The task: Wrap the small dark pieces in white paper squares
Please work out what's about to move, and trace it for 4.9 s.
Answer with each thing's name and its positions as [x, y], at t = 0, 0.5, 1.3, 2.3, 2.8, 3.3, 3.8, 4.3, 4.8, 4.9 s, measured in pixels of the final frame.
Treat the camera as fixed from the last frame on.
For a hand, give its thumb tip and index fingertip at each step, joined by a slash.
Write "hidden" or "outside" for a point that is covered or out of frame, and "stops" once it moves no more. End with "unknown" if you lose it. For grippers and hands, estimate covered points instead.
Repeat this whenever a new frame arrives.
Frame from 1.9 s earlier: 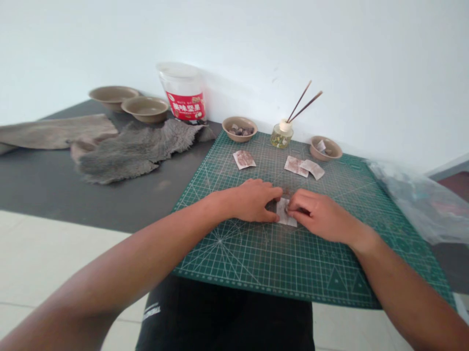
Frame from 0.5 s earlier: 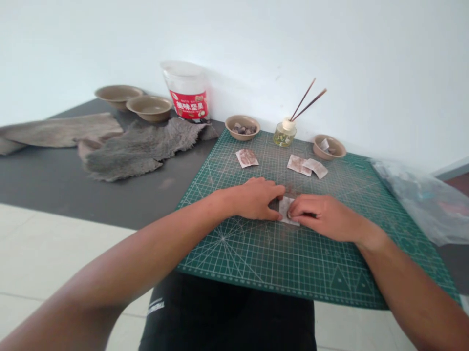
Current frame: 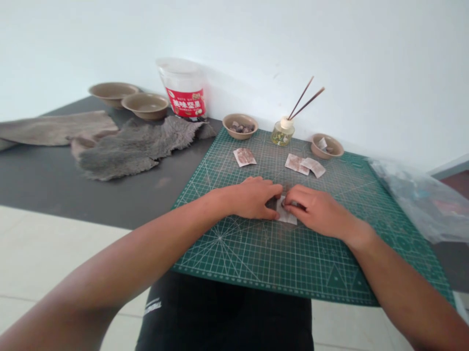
small dark piece: [284, 205] [291, 211] [281, 200] [287, 198] [282, 214] [290, 202] [285, 208] [289, 207] [285, 201] [291, 204]

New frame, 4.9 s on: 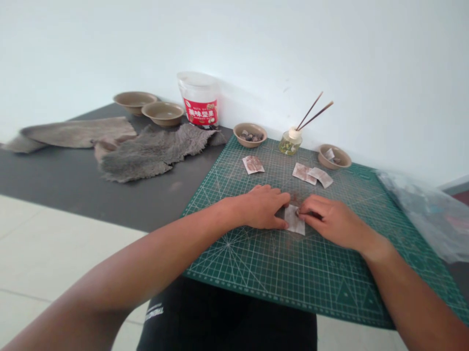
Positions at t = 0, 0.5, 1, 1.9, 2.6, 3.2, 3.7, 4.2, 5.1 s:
small dark piece: [298, 213] [290, 211] [296, 223] [297, 218] [297, 219] [298, 210] [289, 220] [298, 211] [290, 211]

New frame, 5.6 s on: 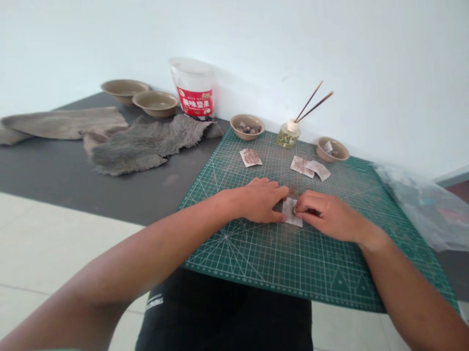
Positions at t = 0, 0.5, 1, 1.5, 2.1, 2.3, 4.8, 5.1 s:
small dark piece: [295, 211] [285, 211] [296, 203] [293, 216] [294, 205] [287, 204] hidden [298, 262]

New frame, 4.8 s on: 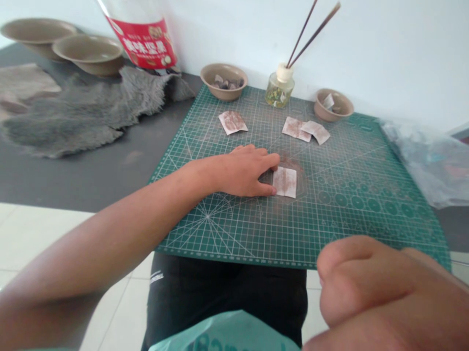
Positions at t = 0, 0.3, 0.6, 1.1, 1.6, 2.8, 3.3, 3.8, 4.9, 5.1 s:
small dark piece: hidden [286, 244] [282, 183] [281, 172] [282, 186] [286, 170] [285, 187] [285, 172] [290, 173] [278, 177]

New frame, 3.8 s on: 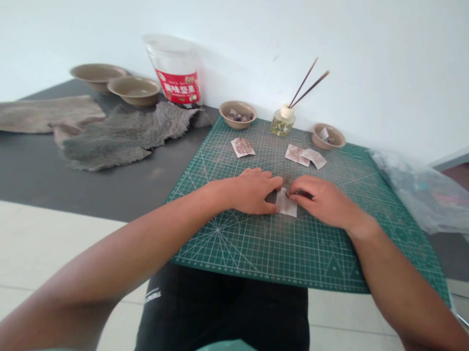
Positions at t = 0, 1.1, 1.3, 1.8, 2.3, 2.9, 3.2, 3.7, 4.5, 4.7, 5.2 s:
small dark piece: [289, 194] [294, 195] [283, 198] [290, 199] [284, 197] [286, 212] [288, 211] [285, 196] [305, 187] [309, 183] [317, 181]
left hand: [280, 212]/[276, 196] [280, 213]/[276, 196] [280, 213]/[276, 196] [280, 213]/[276, 196] [280, 213]/[277, 196] [279, 214]/[277, 196] [280, 214]/[276, 196] [279, 214]/[277, 195] [300, 208]/[293, 187] [311, 198]/[300, 183] [312, 195]/[308, 176]
right hand: [294, 202]/[292, 206] [293, 203]/[292, 205] [292, 202]/[291, 205] [292, 205]/[291, 209] [292, 201]/[291, 205] [291, 210]/[288, 215] [290, 210]/[288, 213] [292, 203]/[290, 206] [307, 187]/[301, 177] [317, 184]/[313, 176] [327, 179]/[323, 174]

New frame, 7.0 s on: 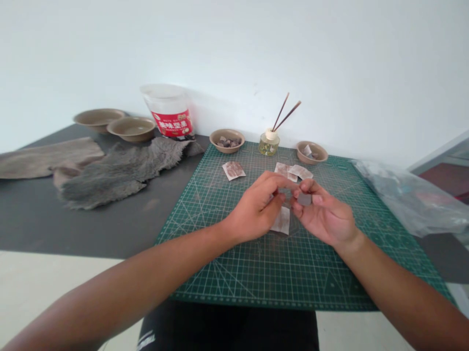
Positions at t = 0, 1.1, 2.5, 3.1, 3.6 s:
white paper square with faint brown smudges: [280, 220] [280, 220] [280, 216] [301, 172] [296, 171]
white paper square with dark brown streaks: [234, 171] [234, 171] [234, 171] [252, 194] [274, 222]
left hand: [288, 196]/[297, 192] [293, 200]/[297, 199] [279, 183]/[276, 177] [250, 175]/[245, 176] [288, 198]/[284, 198]
right hand: [312, 198]/[308, 191] [302, 198]/[300, 190] [286, 232]/[274, 201] [300, 178]/[311, 159] [292, 187]/[286, 177]

